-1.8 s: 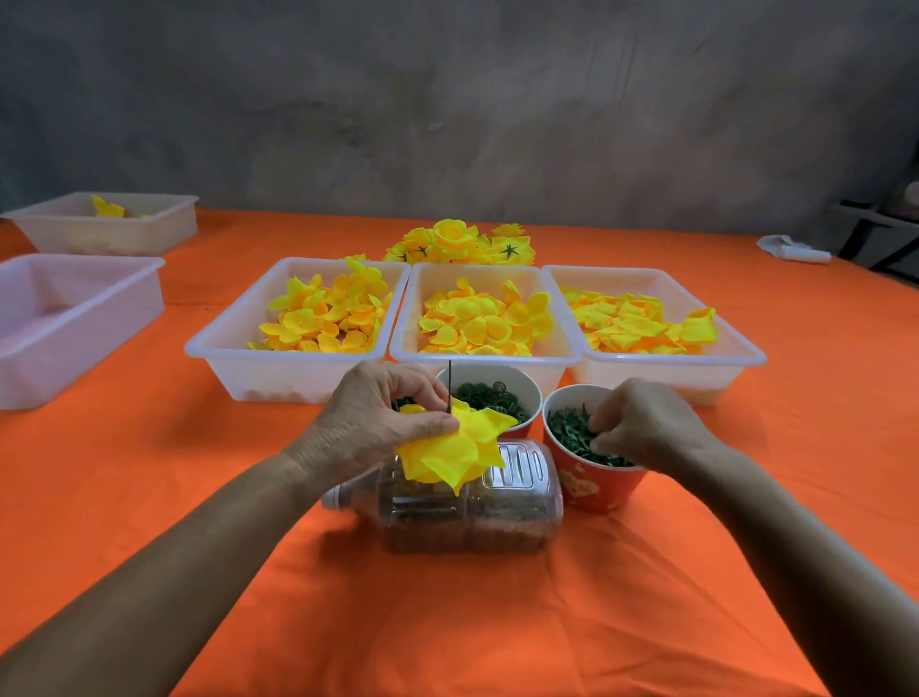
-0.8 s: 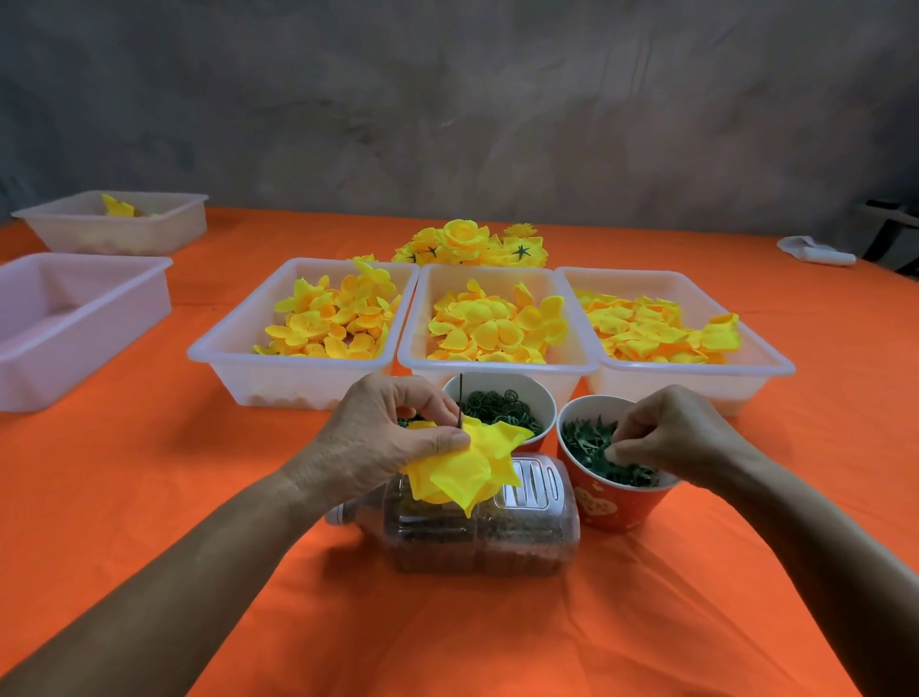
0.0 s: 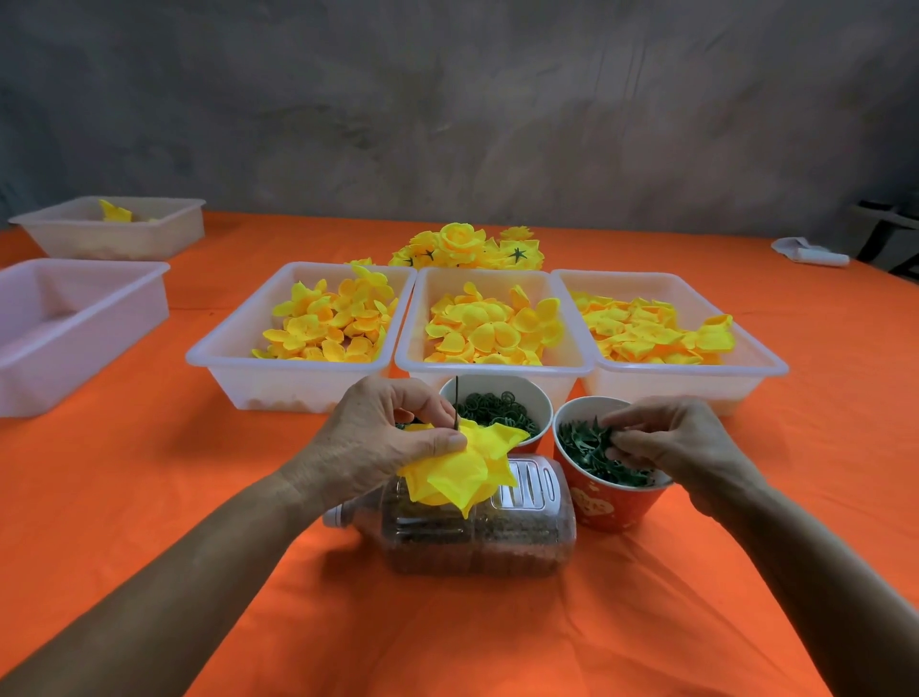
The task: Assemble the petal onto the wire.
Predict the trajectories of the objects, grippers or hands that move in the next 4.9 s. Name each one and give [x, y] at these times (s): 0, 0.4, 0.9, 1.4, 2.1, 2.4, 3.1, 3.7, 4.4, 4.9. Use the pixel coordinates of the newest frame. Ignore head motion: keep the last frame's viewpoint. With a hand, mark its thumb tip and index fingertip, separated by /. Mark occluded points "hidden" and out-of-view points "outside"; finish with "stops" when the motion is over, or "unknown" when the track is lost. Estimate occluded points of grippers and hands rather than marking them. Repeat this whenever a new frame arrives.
green star-shaped sepal: hidden [622, 426] [487, 356] [451, 372] [445, 386] [445, 386] [452, 418] [452, 424] [455, 430] [457, 431]
left hand: [469, 442]/[457, 432] [468, 443]/[457, 433] [470, 439]/[456, 434] [470, 435]/[457, 429] [462, 437]/[453, 432] [465, 436]/[456, 432] [461, 431]/[456, 405] [435, 416]/[454, 412] [452, 425]/[455, 412] [454, 435]/[457, 427]
right hand: [614, 443]/[600, 428] [620, 438]/[621, 436] [488, 354]/[484, 351] [456, 370]/[443, 356] [468, 386]/[460, 387] [468, 381]/[463, 377] [472, 413]/[462, 414] [452, 419]/[450, 410] [451, 429]/[449, 418] [452, 445]/[449, 435]

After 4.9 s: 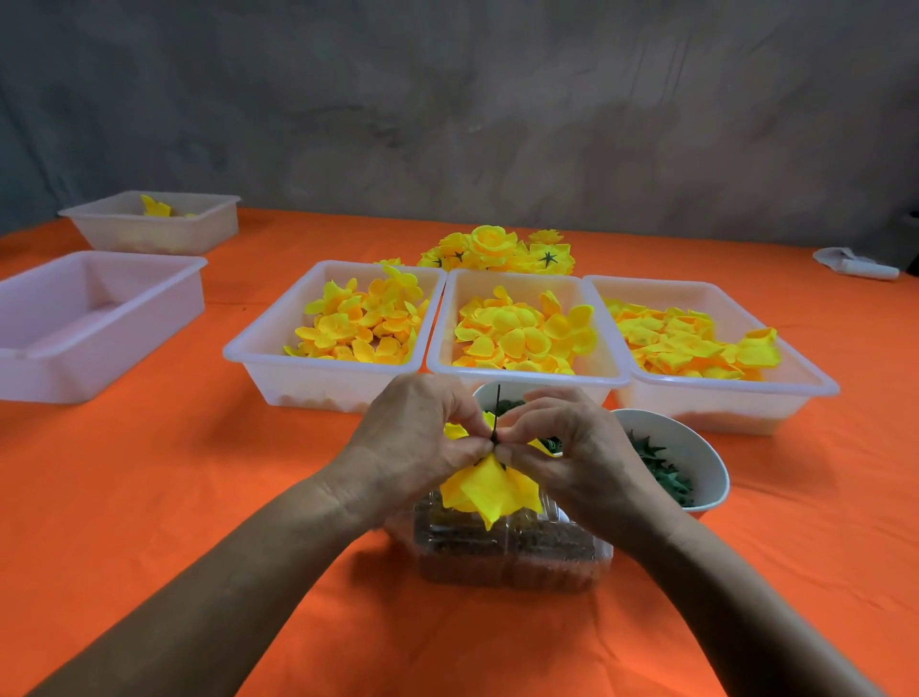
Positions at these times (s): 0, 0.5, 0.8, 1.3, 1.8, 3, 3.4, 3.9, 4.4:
left hand: [492, 444]/[495, 436] [495, 443]/[495, 433] [494, 448]/[496, 442] [477, 463]/[488, 437] [493, 445]/[487, 438] [485, 448]/[473, 450] [478, 443]/[495, 429] [506, 421]/[506, 416] [505, 418]/[503, 425]
right hand: [488, 454]/[485, 444] [488, 450]/[489, 442] [490, 455]/[493, 449] [495, 450]/[486, 433] [469, 450]/[469, 441] [488, 456]/[484, 443] [477, 447]/[482, 446] [481, 446]/[485, 453] [484, 436]/[498, 451]

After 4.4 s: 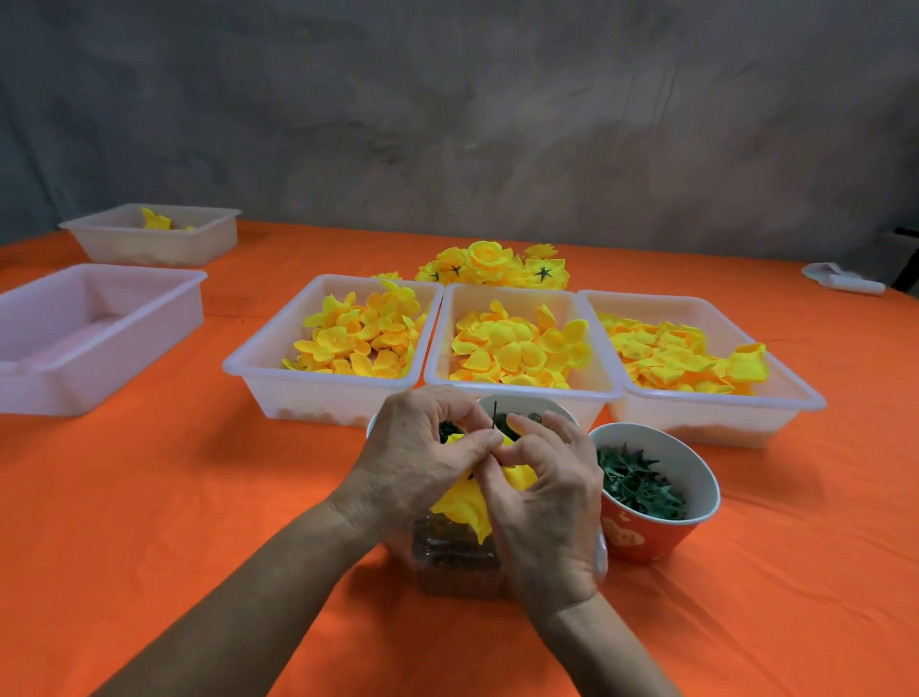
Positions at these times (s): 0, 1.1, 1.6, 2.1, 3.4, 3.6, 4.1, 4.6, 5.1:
yellow artificial rose: [477, 492] [482, 490] [482, 488] [481, 458] [587, 340] [584, 337] [533, 338] [535, 328] [511, 347]
green star-shaped sepal: hidden hidden [483, 465] [483, 436] hidden hidden hidden hidden hidden
left hand: [500, 433]/[498, 441] [501, 433]/[495, 439] [479, 421]/[480, 431] [434, 406]/[452, 402] [533, 321]/[511, 309] [562, 318]/[535, 314] [514, 320]/[492, 300] [515, 267]/[495, 268] [505, 315]/[494, 311]
right hand: [480, 451]/[494, 466] [472, 451]/[467, 452] [474, 447]/[477, 444] [479, 425]/[481, 423] [594, 351]/[573, 347] [581, 346]/[557, 341] [538, 362]/[527, 349] [521, 361]/[517, 367] [515, 369]/[506, 351]

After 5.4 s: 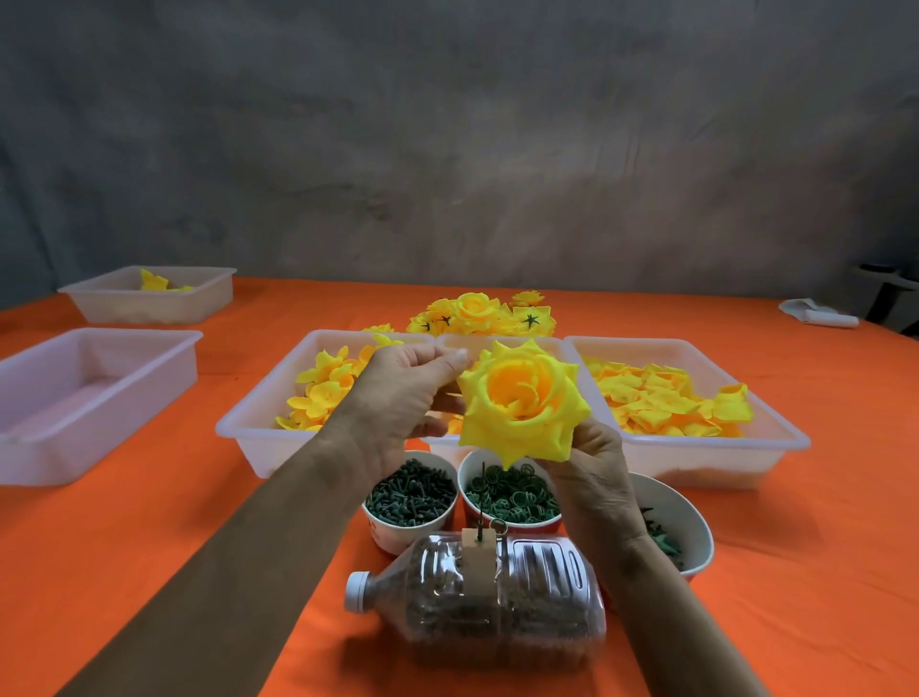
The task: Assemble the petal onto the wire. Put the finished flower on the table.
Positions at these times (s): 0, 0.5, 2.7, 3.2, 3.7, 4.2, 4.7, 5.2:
yellow artificial rose: [521, 401] [525, 407] [533, 417] [514, 434] [516, 434] [526, 410] [518, 383] [558, 314]
left hand: [471, 352]/[474, 367] [489, 395]/[479, 398] [465, 374]/[464, 404] [476, 412]/[474, 410] [504, 429]/[508, 424] [517, 422]/[521, 397] [482, 362]/[495, 353] [447, 364]/[452, 367]
right hand: [508, 430]/[504, 405] [520, 446]/[504, 425] [508, 443]/[514, 428] unknown

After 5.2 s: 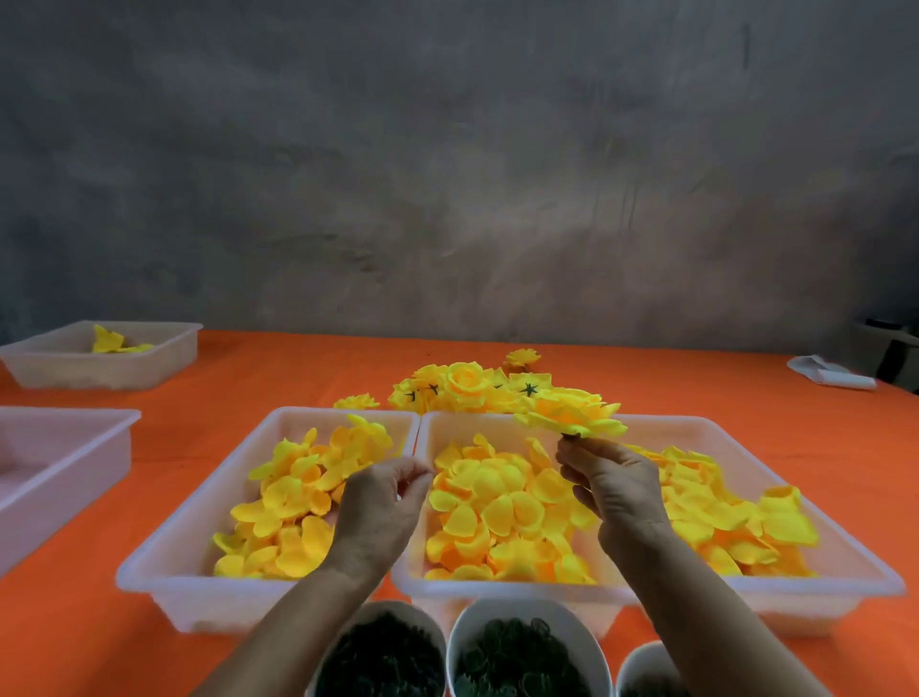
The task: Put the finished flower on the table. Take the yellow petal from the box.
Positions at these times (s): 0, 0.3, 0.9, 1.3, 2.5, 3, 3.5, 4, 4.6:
yellow artificial rose: [572, 412] [551, 396] [516, 396] stops
green star-shaped sepal: [570, 437] [545, 411] hidden hidden hidden hidden hidden hidden hidden
left hand: [432, 475]/[439, 480] [439, 492]/[449, 493] [441, 488]/[449, 491] [426, 488]/[433, 487] [321, 517]/[318, 509] [287, 467]/[295, 467] [365, 556]/[380, 530] [356, 541]/[352, 526] [339, 461]/[340, 448]
right hand: [554, 444]/[560, 440] [535, 423]/[539, 419] [513, 426]/[510, 415] [462, 483]/[454, 481] [419, 457]/[409, 458] [392, 457]/[385, 457] [391, 459]/[382, 463] [391, 460]/[382, 466] [368, 459]/[371, 455]

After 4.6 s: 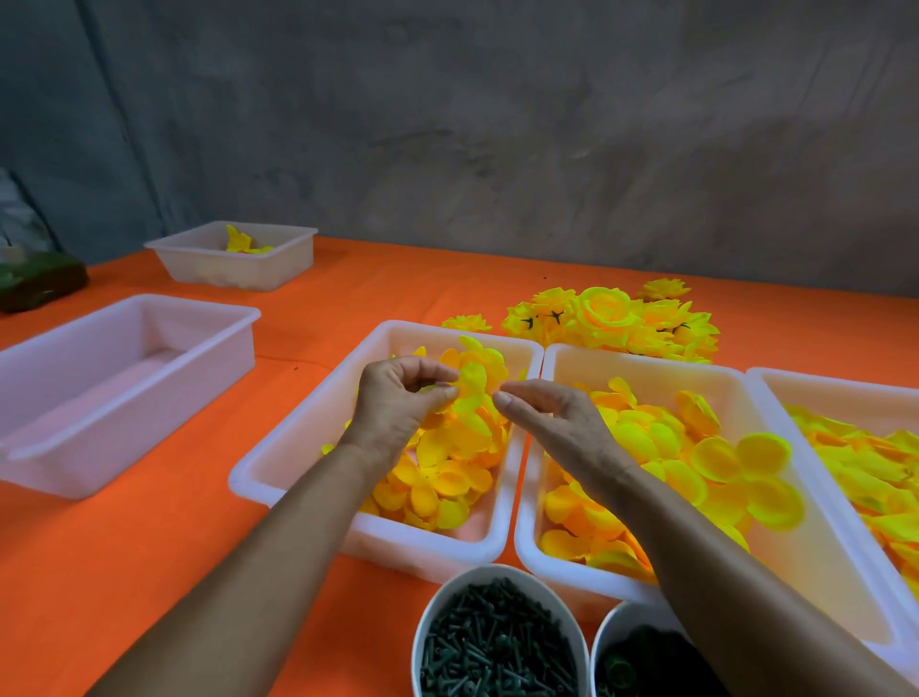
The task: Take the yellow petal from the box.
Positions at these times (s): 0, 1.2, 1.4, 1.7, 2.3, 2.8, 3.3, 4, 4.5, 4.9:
yellow lobed fabric petal: [470, 402] [473, 391] [472, 397] [471, 388] [483, 371] [495, 376] [492, 381] [436, 434] [445, 458] [455, 476]
left hand: [453, 393]/[455, 379] [462, 376]/[456, 388] [469, 382]/[455, 391] [468, 376]/[458, 377] [455, 379]/[454, 371] [455, 364]/[452, 359] [403, 359]/[399, 382] [396, 375]/[394, 398] [387, 368]/[405, 395] [419, 362]/[432, 385]
right hand: [491, 398]/[490, 392] [488, 379]/[484, 363] [502, 360]/[480, 374] [486, 385]/[485, 381] [517, 366]/[494, 378] [497, 380]/[491, 378] [486, 381]/[486, 383] [435, 433]/[447, 443] [446, 411]/[447, 408] [528, 393]/[524, 395]

